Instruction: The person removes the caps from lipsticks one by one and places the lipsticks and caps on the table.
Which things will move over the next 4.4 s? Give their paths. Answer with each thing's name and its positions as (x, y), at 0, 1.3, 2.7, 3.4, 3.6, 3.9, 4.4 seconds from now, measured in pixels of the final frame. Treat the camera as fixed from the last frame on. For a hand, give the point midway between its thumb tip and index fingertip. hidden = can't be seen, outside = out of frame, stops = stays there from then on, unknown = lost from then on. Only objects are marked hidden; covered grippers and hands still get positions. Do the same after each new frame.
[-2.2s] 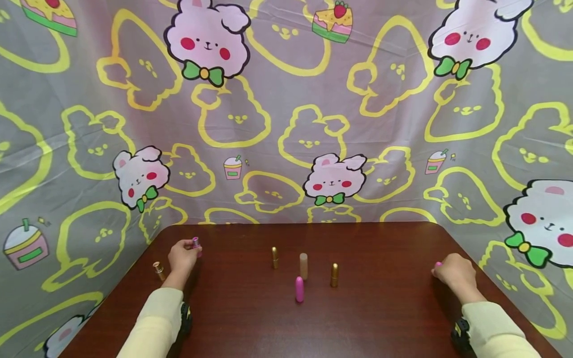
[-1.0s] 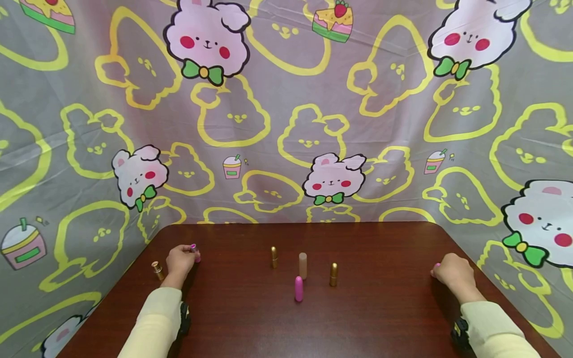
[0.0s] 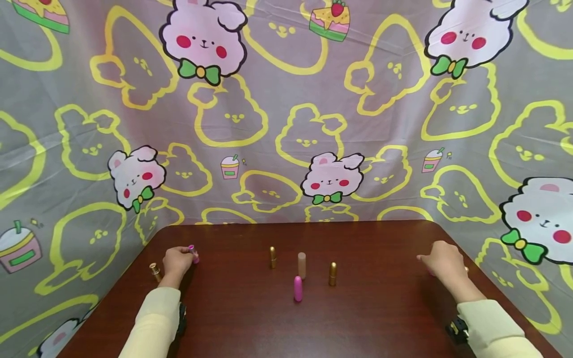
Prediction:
gold lipstick tube: (332, 279) (332, 279) (333, 275) (332, 254) (328, 249) (324, 240) (318, 226)
gold lipstick cap: (333, 267) (333, 267) (335, 263) (338, 246) (338, 241) (337, 233) (334, 221)
left hand: (193, 256) (193, 256) (193, 256) (191, 241) (192, 234) (202, 224) (231, 215)

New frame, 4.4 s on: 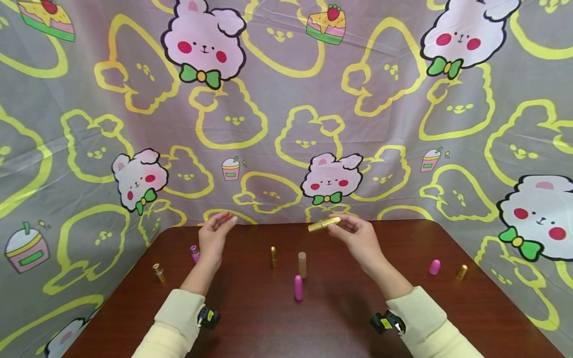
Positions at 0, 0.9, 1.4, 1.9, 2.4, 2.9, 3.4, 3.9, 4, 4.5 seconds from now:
gold lipstick tube: (318, 226) (308, 214) (301, 213) (297, 215) (296, 215) (289, 213) (282, 212) (273, 212) (270, 213) (261, 217)
gold lipstick cap: (333, 221) (325, 211) (317, 212) (314, 214) (313, 214) (323, 211) (325, 213) (335, 217) (338, 217) (354, 222)
left hand: (232, 215) (280, 216) (295, 217) (298, 217) (297, 218) (288, 215) (279, 215) (269, 217) (268, 217) (258, 220)
right hand: (329, 222) (321, 211) (314, 211) (312, 213) (311, 214) (318, 211) (321, 213) (332, 217) (335, 218) (351, 223)

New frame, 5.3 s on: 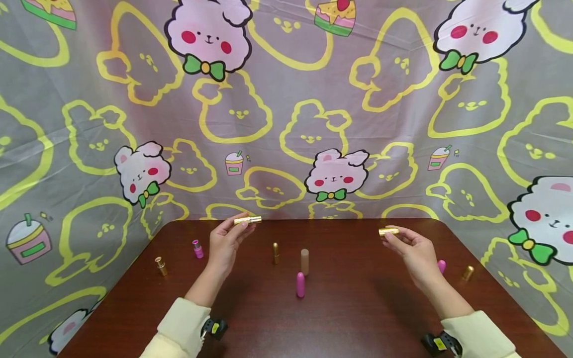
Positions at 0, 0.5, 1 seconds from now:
gold lipstick tube: (247, 220) (235, 226) (220, 231)
gold lipstick cap: (389, 232) (404, 237) (426, 242)
left hand: (246, 219) (237, 227) (220, 232)
right hand: (385, 232) (402, 237) (424, 243)

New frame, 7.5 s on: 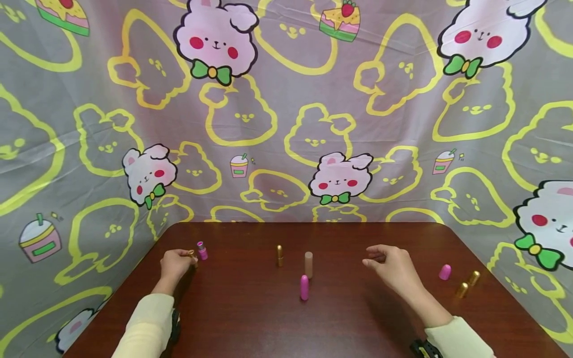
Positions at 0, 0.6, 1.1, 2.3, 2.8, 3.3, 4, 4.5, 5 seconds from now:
pink and silver lipstick tube: (304, 294) (304, 294) (304, 294) (306, 292) (311, 284) (318, 269) (322, 248) (322, 233) (319, 222)
pink lipstick cap: (304, 281) (304, 281) (304, 281) (307, 279) (315, 270) (325, 256) (336, 239) (339, 227) (338, 217)
left hand: (191, 260) (191, 259) (191, 259) (191, 259) (192, 259) (189, 252) (198, 231) (226, 222) (259, 217)
right hand: (366, 258) (324, 270) (305, 282) (305, 286) (312, 277) (321, 264) (330, 243) (335, 229) (334, 219)

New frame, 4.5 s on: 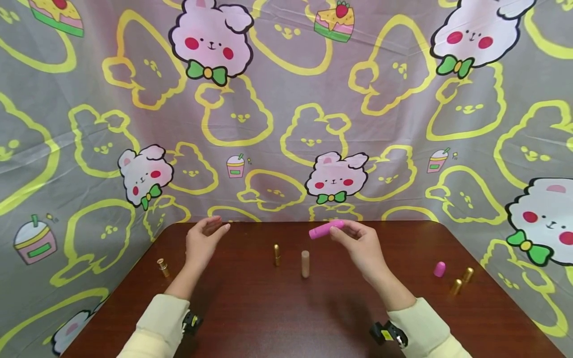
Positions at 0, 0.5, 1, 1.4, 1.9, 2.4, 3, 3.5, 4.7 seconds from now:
pink and silver lipstick tube: (318, 232) (315, 221) (313, 214) (311, 212) (306, 213) (304, 215) stops
pink lipstick cap: (335, 226) (334, 216) (332, 211) (331, 211) (326, 212) (324, 213) (323, 213) (322, 215) hidden
left hand: (223, 222) (255, 217) (280, 219) (294, 218) (302, 217) (304, 216) (304, 215) (303, 216) (295, 217)
right hand: (331, 227) (329, 218) (329, 212) (326, 210) (321, 211) (319, 212) stops

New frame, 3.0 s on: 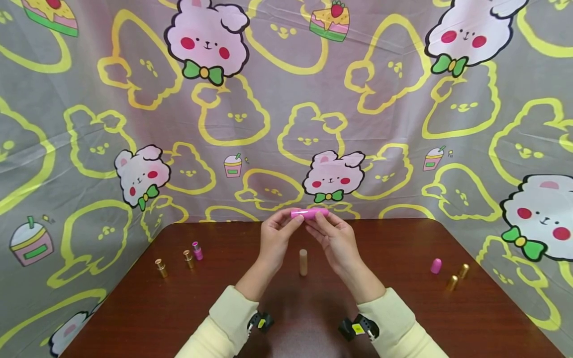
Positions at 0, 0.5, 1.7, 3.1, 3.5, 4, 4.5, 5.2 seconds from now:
pink and silver lipstick tube: (300, 214) (299, 216) (299, 215) (252, 215) (245, 222) (235, 224) (225, 229) (206, 239)
pink lipstick cap: (320, 212) (319, 214) hidden (369, 215) (379, 219) (395, 225) (412, 234) (420, 253)
left hand: (301, 214) (300, 215) (292, 216) (249, 216) (245, 219) (234, 223) (223, 228) (208, 237)

